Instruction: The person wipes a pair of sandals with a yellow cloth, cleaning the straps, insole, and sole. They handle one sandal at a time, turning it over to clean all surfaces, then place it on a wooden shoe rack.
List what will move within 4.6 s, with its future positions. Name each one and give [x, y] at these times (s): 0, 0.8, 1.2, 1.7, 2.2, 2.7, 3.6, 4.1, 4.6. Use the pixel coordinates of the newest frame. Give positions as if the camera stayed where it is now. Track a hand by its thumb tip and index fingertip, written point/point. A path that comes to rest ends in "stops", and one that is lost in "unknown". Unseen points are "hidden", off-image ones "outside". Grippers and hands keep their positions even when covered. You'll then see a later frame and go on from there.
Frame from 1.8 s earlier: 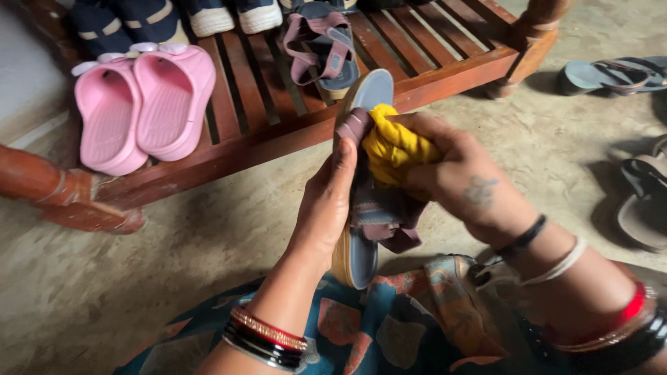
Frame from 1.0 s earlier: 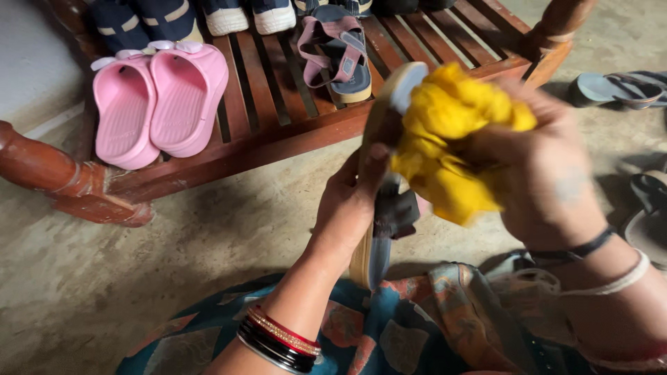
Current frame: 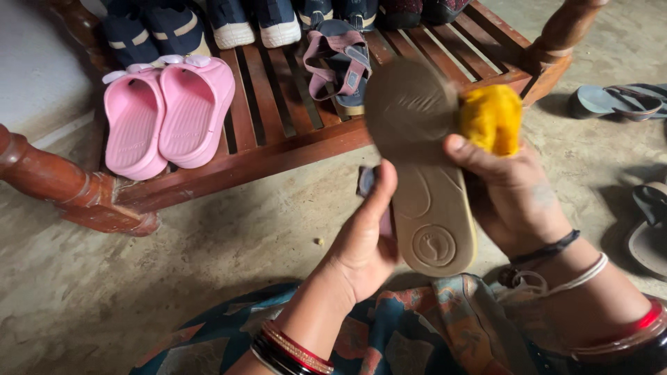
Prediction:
mauve-strapped sandal with tan sole: [422, 167] [419, 142] [382, 188] [415, 192] [343, 174] [380, 167] [407, 178] [355, 166] [420, 182]
yellow cloth: [491, 120] [472, 144] [413, 185] [438, 151] [392, 196] [382, 191] [429, 147] [352, 215] [463, 137]
left hand: [384, 178]/[419, 178] [367, 164]/[373, 141] [374, 159]/[392, 172] [396, 185]/[422, 191] [302, 152]/[337, 142] [342, 159]/[389, 155] [372, 171]/[413, 173] [297, 155]/[361, 154] [427, 259]/[425, 240]
right hand: [459, 143]/[461, 110] [458, 147]/[454, 128] [391, 210]/[412, 171] [415, 161]/[439, 141] [372, 203]/[370, 174] [372, 217]/[387, 148] [425, 169]/[429, 127] [365, 257]/[364, 194] [453, 146]/[444, 133]

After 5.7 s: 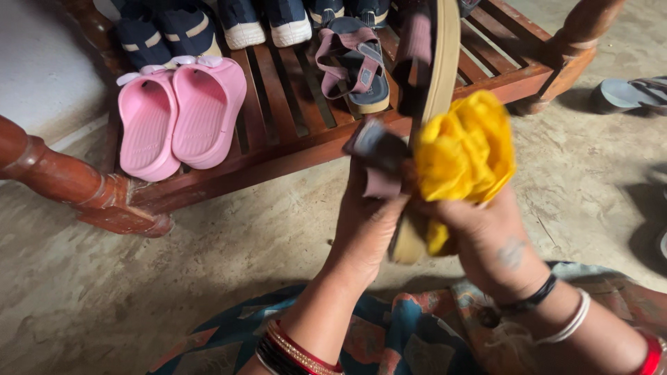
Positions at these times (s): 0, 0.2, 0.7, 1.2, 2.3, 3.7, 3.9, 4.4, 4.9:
mauve-strapped sandal with tan sole: [422, 120] [471, 109] [390, 118] [363, 132] [429, 137] [374, 138] [442, 140] [348, 128] [406, 109]
yellow cloth: [464, 154] [506, 141] [400, 223] [362, 221] [454, 153] [388, 209] [477, 141] [358, 220] [437, 203]
left hand: [415, 182]/[386, 147] [426, 181]/[441, 175] [389, 157]/[404, 151] [368, 166]/[380, 158] [414, 181]/[409, 167] [380, 178]/[390, 164] [423, 182]/[435, 191] [377, 178]/[383, 160] [394, 187]/[378, 146]
right hand: [428, 200]/[436, 141] [466, 179]/[467, 129] [408, 258]/[403, 187] [354, 259]/[380, 183] [475, 126]/[449, 109] [398, 232]/[395, 168] [463, 163]/[465, 108] [379, 261]/[379, 187] [430, 201]/[415, 186]

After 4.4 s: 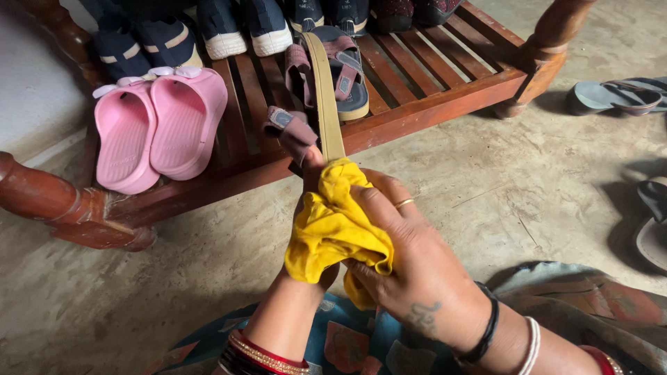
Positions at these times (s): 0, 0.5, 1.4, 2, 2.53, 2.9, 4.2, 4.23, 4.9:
mauve-strapped sandal with tan sole: [325, 135] [380, 116] [423, 162] [441, 178] [409, 223] [398, 237] [398, 234] [398, 234] [407, 248]
yellow cloth: [336, 227] [414, 207] [445, 145] [453, 141] [433, 191] [386, 211] [396, 180] [395, 182] [404, 185]
left hand: [355, 185]/[361, 166] [370, 193]/[355, 153] [433, 236]/[408, 165] [417, 251]/[424, 176] [402, 226]/[396, 198] [394, 216]/[383, 205] [406, 213]/[357, 146] [406, 217]/[356, 144] [397, 214]/[368, 150]
right hand: [359, 268]/[355, 194] [407, 205]/[393, 191] [440, 173]/[427, 117] [447, 168]/[447, 112] [433, 203]/[421, 166] [388, 239]/[373, 202] [393, 185]/[390, 177] [395, 186]/[392, 179] [397, 202]/[397, 184]

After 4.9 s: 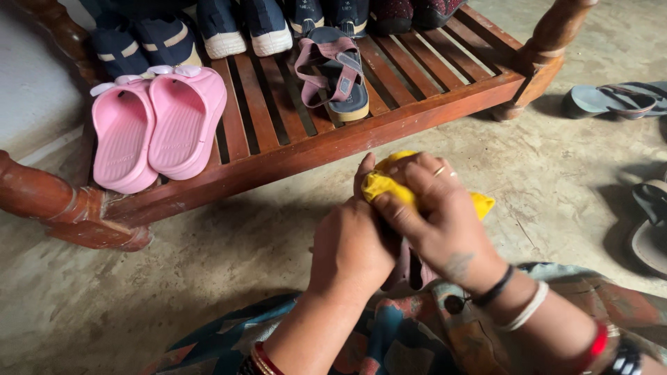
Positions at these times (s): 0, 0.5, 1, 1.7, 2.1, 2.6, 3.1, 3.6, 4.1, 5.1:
mauve-strapped sandal with tan sole: [404, 248] [397, 229] [402, 235] [446, 140] outside hidden outside outside outside outside
yellow cloth: [401, 185] [453, 187] [429, 217] [542, 131] outside outside outside outside outside outside
left hand: [394, 214]/[366, 151] [376, 218]/[352, 159] [381, 218]/[372, 161] [386, 144]/[365, 105] outside/[660, 30] outside outside outside outside outside
right hand: [395, 202]/[395, 184] [448, 176]/[460, 155] [423, 220]/[411, 202] [562, 122]/[541, 95] [645, 110]/[639, 63] outside outside outside outside outside

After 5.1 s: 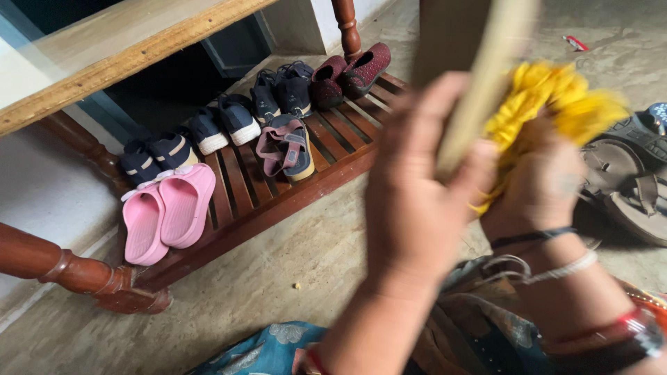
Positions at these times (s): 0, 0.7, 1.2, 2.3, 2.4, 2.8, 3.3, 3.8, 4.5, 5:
mauve-strapped sandal with tan sole: [474, 68] [445, 82] [323, 80] [393, 156] [400, 156] [423, 184] [402, 171] [404, 198] [408, 174] [370, 201]
yellow cloth: [537, 112] [511, 136] [428, 188] [472, 213] [476, 209] [477, 188] [466, 195] [472, 205] [463, 132] [492, 122]
left hand: [486, 143]/[457, 80] [475, 140]/[424, 95] [357, 116]/[315, 91] [395, 159]/[376, 128] [390, 154]/[374, 128] [429, 190]/[422, 169] [355, 167]/[390, 169] [379, 158]/[408, 144] [353, 159]/[395, 124] [450, 190]/[440, 133]
right hand: [544, 121]/[525, 101] [513, 126]/[489, 115] [406, 208]/[413, 175] [435, 221]/[418, 165] [442, 195]/[421, 149] [453, 157]/[439, 137] [443, 158]/[429, 132] [441, 182]/[422, 147] [431, 140]/[456, 113] [504, 94]/[499, 83]

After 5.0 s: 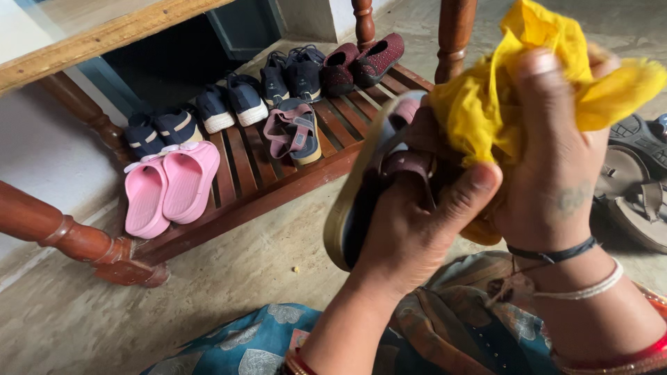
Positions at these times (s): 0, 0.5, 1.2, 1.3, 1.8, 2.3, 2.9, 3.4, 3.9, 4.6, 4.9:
mauve-strapped sandal with tan sole: [386, 177] [378, 167] [363, 185] [400, 200] [353, 182] [343, 175] [350, 180] [428, 157] [415, 152] [364, 172] [370, 140]
yellow cloth: [521, 99] [477, 125] [472, 158] [523, 114] [452, 165] [438, 160] [474, 178] [506, 139] [477, 151] [501, 121] [453, 151]
left hand: [479, 163]/[461, 111] [417, 114]/[405, 63] [422, 115]/[449, 130] [491, 159]/[503, 140] [359, 96]/[397, 74] [368, 122]/[397, 68] [305, 105]/[407, 116] [379, 161]/[396, 205] [410, 159]/[433, 168] [353, 127]/[391, 116] [301, 102]/[346, 61]
right hand: [539, 68]/[533, 57] [453, 123]/[458, 104] [451, 155]/[456, 131] [497, 126]/[508, 88] [432, 161]/[436, 135] [431, 158]/[444, 131] [491, 120]/[452, 118] [505, 109]/[519, 86] [464, 128]/[500, 96] [459, 128]/[536, 67] [429, 129]/[451, 98]

